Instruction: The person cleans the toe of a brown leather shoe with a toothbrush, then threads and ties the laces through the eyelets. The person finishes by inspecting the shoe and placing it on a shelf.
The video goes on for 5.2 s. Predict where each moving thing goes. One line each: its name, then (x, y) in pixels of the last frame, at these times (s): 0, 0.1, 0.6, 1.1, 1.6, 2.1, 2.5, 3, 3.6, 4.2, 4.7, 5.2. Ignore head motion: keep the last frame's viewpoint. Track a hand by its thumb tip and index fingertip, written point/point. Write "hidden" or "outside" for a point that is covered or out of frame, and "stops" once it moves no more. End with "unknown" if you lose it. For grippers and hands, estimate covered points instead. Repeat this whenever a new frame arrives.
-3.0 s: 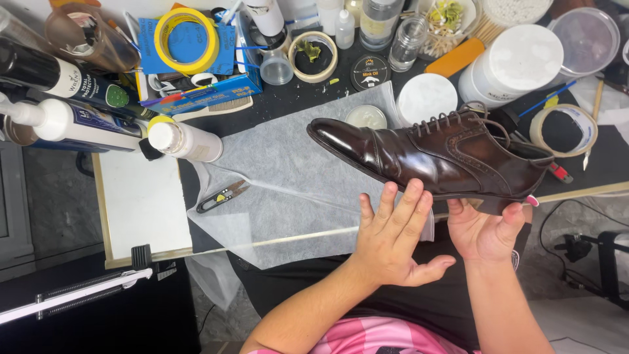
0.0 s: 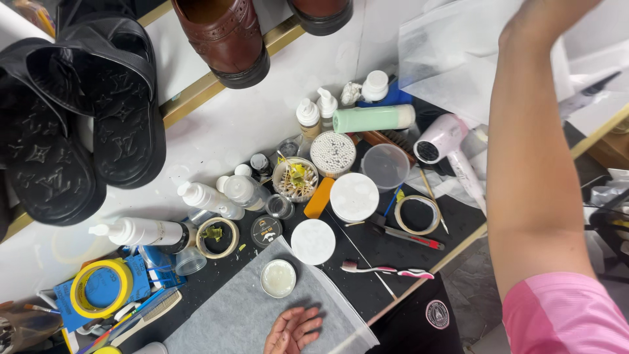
dark brown leather lace-up shoe: hidden outside (341, 308) outside outside outside outside outside outside outside outside outside
left hand: (286, 324)/(300, 307) (287, 327)/(299, 307) outside outside outside outside outside outside outside outside outside outside

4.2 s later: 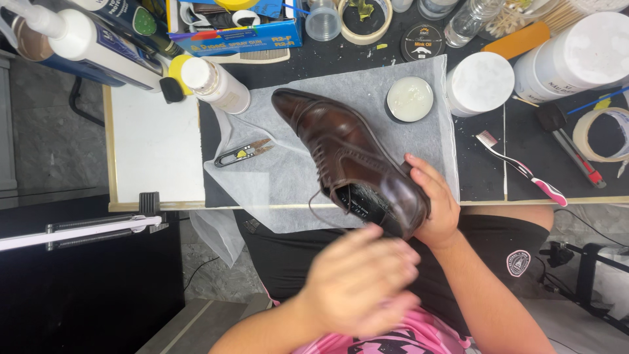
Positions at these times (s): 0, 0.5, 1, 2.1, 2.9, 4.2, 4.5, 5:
dark brown leather lace-up shoe: (351, 162) (364, 157) (332, 154) (326, 145) (311, 155) (331, 180) (329, 179) (304, 184)
left hand: (402, 291)/(400, 265) (311, 208)/(304, 146) (292, 209)/(282, 162) (298, 199)/(284, 155) (368, 143)/(363, 78) (377, 207)/(395, 160) (372, 204)/(379, 178) (340, 236)/(333, 259)
right hand: (392, 193)/(416, 170) (411, 174)/(405, 152) (425, 147)/(414, 113) (358, 180)/(363, 148) (396, 170)/(388, 132) (408, 244)/(404, 177) (415, 240)/(406, 169) (371, 244)/(361, 176)

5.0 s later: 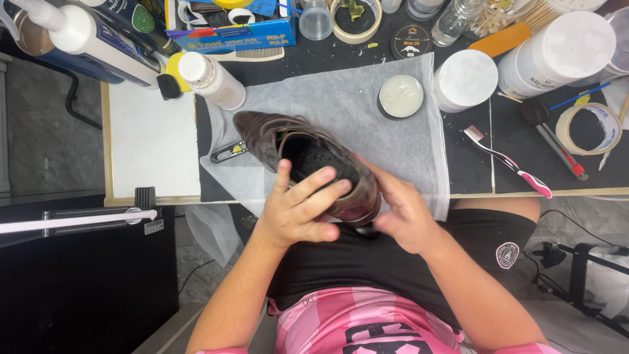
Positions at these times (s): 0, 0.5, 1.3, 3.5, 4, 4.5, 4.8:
dark brown leather lace-up shoe: (307, 162) (346, 143) (372, 148) hidden hidden hidden hidden
left hand: (340, 215)/(334, 228) (394, 202)/(417, 206) (347, 144)/(317, 105) (374, 140)/(374, 119) (368, 134)/(371, 117) (360, 145)/(369, 135) (345, 163)/(342, 179)
right hand: (371, 221)/(362, 158) (379, 207)/(417, 151) (414, 195)/(421, 167) unknown

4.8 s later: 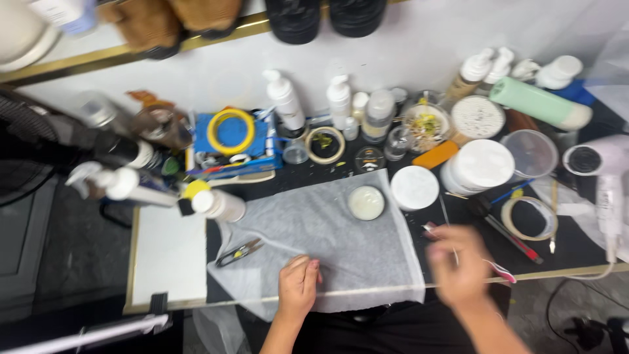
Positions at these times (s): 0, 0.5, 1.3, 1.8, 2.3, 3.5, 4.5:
left hand: (316, 259)/(317, 273) (320, 283)/(303, 251) (331, 292)/(314, 254) (313, 291)/(295, 252) (222, 282)/(262, 268) (326, 287)/(328, 232) (304, 279)/(317, 265)
right hand: (440, 246)/(440, 239) (347, 304)/(341, 273) (358, 314)/(356, 275) (338, 304)/(329, 270) (366, 313)/(361, 280) (342, 262)/(335, 221) unknown

